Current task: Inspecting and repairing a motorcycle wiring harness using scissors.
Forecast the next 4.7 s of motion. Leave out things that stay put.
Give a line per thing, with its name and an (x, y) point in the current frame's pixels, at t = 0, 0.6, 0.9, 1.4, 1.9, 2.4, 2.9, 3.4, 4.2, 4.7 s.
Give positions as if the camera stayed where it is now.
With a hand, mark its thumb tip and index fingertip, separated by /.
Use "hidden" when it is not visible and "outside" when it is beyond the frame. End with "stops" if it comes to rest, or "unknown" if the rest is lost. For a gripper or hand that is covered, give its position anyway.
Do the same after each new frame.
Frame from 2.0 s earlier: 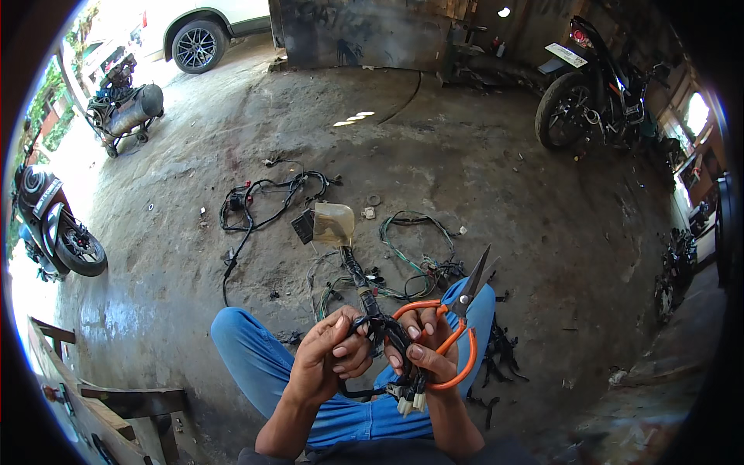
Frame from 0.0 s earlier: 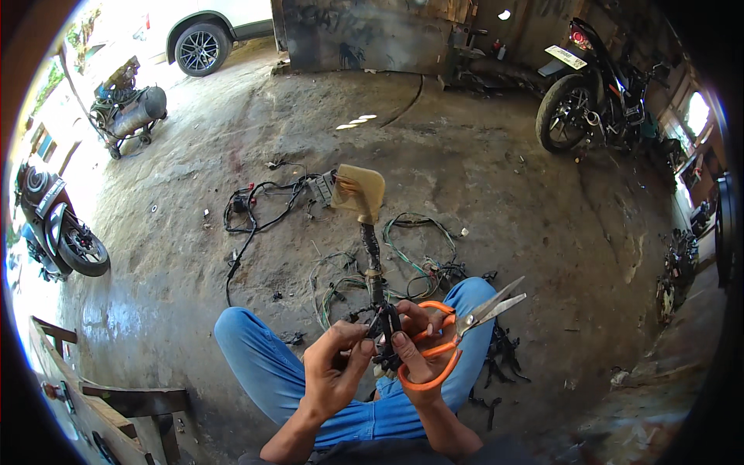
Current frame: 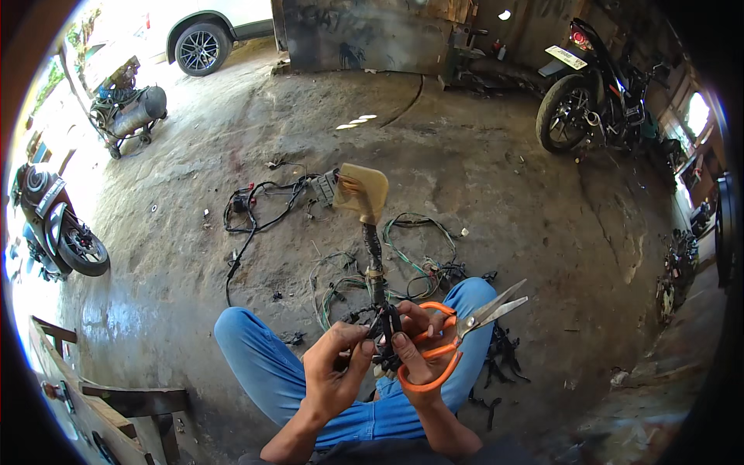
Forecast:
orange-handled scissors: (451, 332) (447, 349) (456, 319) (459, 275) (414, 279) (404, 326) (427, 327) (433, 331) (422, 328) (424, 327)
black taped wiring harness with yellowish connector cover: (381, 312) (381, 317) (397, 296) (411, 260) (380, 279) (350, 278) (348, 280) (352, 290) stops
left hand: (368, 343)/(365, 332) (377, 335)/(368, 328) (356, 326)/(377, 335) (332, 343)/(361, 331) (339, 285)/(359, 269) (320, 256)/(334, 242) (313, 253)/(326, 239) (315, 261)/(327, 246) (309, 258)/(321, 242) (306, 260)/(318, 245)
right hand: (397, 337)/(428, 332) (394, 341)/(424, 340) (411, 315)/(436, 316) (423, 275)/(443, 276) (391, 281)/(402, 275) (383, 332)/(398, 329) (401, 330)/(412, 333) stops

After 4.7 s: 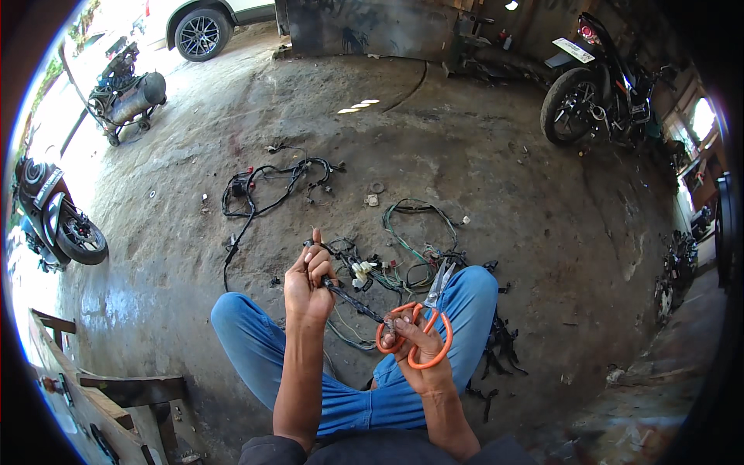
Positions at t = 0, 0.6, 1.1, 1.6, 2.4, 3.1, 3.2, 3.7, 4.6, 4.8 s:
orange-handled scissors: (423, 316) (430, 316) (421, 308) (379, 314) (358, 337) stops
left hand: (304, 245)/(316, 229) (318, 248)/(334, 235) (355, 282)/(357, 260) (357, 287)/(351, 268) (333, 285)/(332, 272) (346, 293)/(347, 277) (348, 293)/(348, 276) (345, 289)/(349, 277) (353, 286)/(363, 278) (352, 285)/(366, 282)
right hand: (401, 324)/(410, 322) (397, 323)/(410, 319) (394, 328)/(409, 326) (375, 303)/(381, 310) (392, 302)/(389, 293) (368, 310)/(369, 300) (367, 310)/(370, 301) (365, 318)/(366, 311) (362, 318)/(363, 307) (359, 317)/(359, 307)

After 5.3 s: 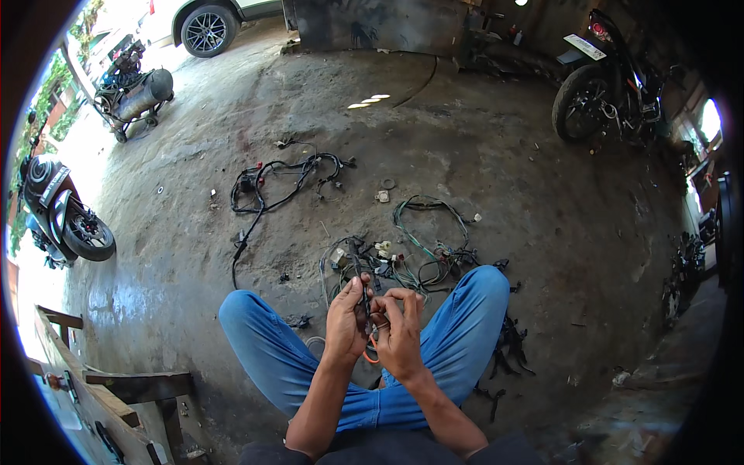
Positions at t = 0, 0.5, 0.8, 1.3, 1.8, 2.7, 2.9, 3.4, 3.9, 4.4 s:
left hand: (353, 279)/(367, 278) (352, 280)/(366, 278) (357, 281)/(370, 280) (371, 281)/(377, 285) (359, 277)/(368, 282) (380, 298)/(389, 289) (387, 306)/(388, 301) (389, 310)/(386, 304) (392, 321)/(386, 306) (385, 313)/(384, 295)
right hand: (377, 315)/(377, 308) (367, 319)/(373, 307) (378, 314)/(379, 305) (390, 322)/(388, 314) (387, 324)/(388, 320) (391, 313)/(399, 309) (395, 319)/(403, 315) (396, 322)/(400, 319) (397, 323)/(399, 320) (391, 320)/(395, 317)

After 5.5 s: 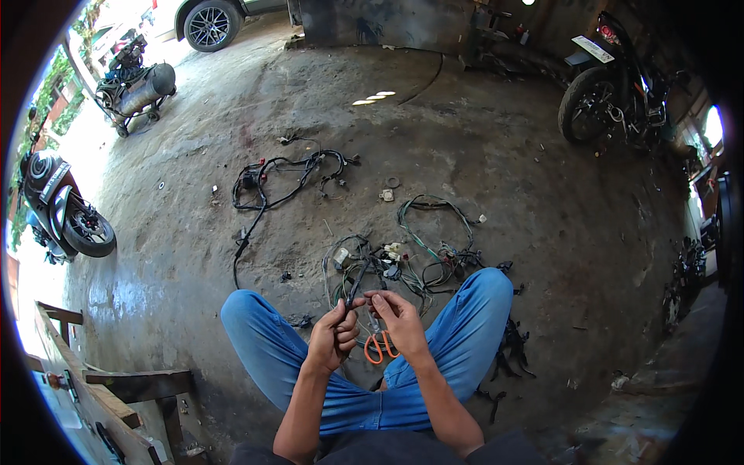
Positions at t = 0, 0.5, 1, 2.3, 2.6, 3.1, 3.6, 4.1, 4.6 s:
orange-handled scissors: (378, 339) (376, 340) (368, 337) (393, 326) (426, 338) (458, 363) (453, 354) (461, 348) (402, 346)
black taped wiring harness with yellowish connector cover: (358, 277) (359, 276) (350, 274) (371, 283) (370, 268) (354, 278) (363, 278) (375, 291) (376, 294)
left hand: (337, 302)/(360, 302) (338, 305)/(359, 299) (338, 297)/(347, 294) (357, 271)/(367, 271) (360, 264)/(362, 258) (343, 282)/(338, 263) (356, 287)/(364, 272) (366, 295)/(377, 291) (367, 296)/(371, 295)
right hand: (374, 302)/(370, 296) (376, 321)/(385, 309) (370, 334)/(383, 325) (380, 320)/(394, 309) (406, 333)/(424, 324) (445, 392)/(438, 326) (456, 368)/(418, 346) (490, 335)/(425, 349) (376, 350)/(402, 318)

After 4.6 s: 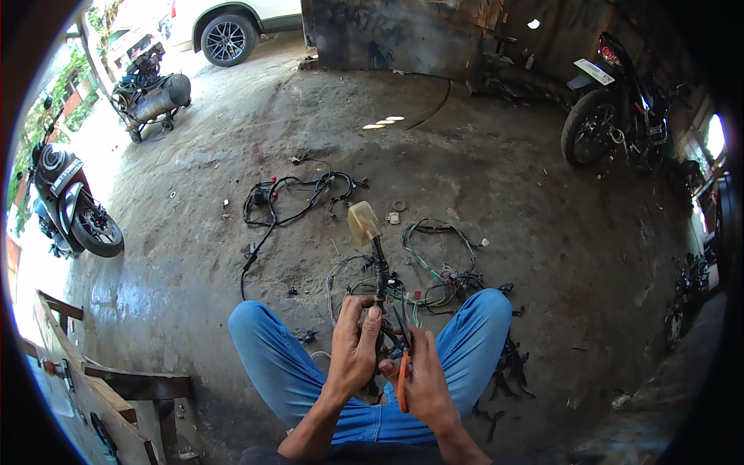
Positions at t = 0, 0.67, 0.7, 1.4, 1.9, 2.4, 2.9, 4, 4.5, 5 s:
orange-handled scissors: (405, 358) (409, 357) (412, 358) (414, 370) (425, 362) (413, 365) (432, 348) (437, 352) (436, 361) (433, 356)
black taped wiring harness with yellowish connector cover: (381, 308) (395, 312) (398, 312) (392, 319) (402, 311) (388, 316) (378, 328) stops
left hand: (373, 310)/(377, 309) (387, 308)/(376, 282) (386, 300)/(379, 268) (373, 307)/(355, 295) (420, 363)/(395, 288) (411, 362)/(391, 293) (388, 336)/(387, 314) (388, 323)/(386, 344) (382, 322)/(377, 337) (390, 340)/(378, 330)
right hand: (379, 360)/(406, 332) (382, 354)/(401, 331) (383, 354)/(402, 331) (382, 366)/(406, 329) (396, 359)/(414, 324) (393, 370)/(408, 320) (401, 364)/(422, 312) (411, 348)/(439, 336) (407, 359)/(425, 376) (403, 366)/(428, 349)

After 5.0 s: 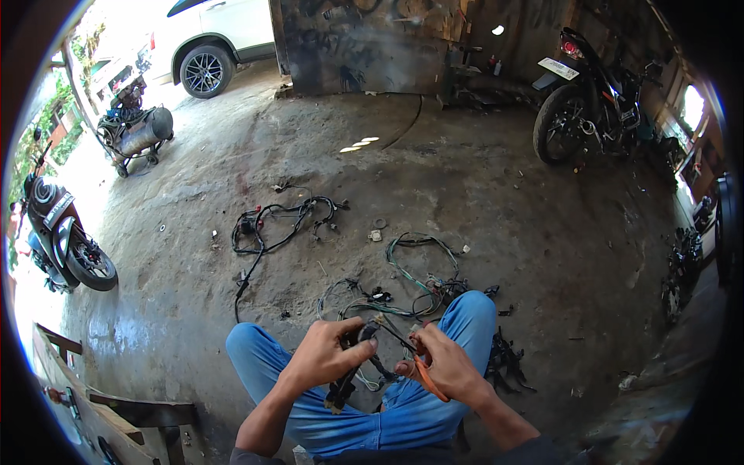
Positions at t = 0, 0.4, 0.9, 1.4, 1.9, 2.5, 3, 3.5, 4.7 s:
orange-handled scissors: (417, 357) (415, 359) (411, 357) (423, 351) (482, 319) hidden hidden (484, 376) hidden
black taped wiring harness with yellowish connector cover: (364, 339) (367, 342) (368, 340) (362, 337) (340, 299) (369, 303) (372, 327) (359, 351) (388, 328)
left hand: (375, 345)/(364, 338) (382, 353)/(362, 338) (378, 351)/(362, 335) (369, 353)/(365, 335) (337, 263)/(343, 273) (334, 260)/(358, 279) (330, 287)/(362, 318) (315, 351)/(344, 357) (362, 348)/(350, 338)
right hand: (391, 370)/(415, 352) (395, 361)/(421, 342) (398, 353)/(413, 355) (405, 358)/(421, 378) (470, 307)/(485, 299) (483, 375)/(486, 378) (456, 342)/(463, 324) (377, 365)/(385, 343) (414, 311)/(403, 302)

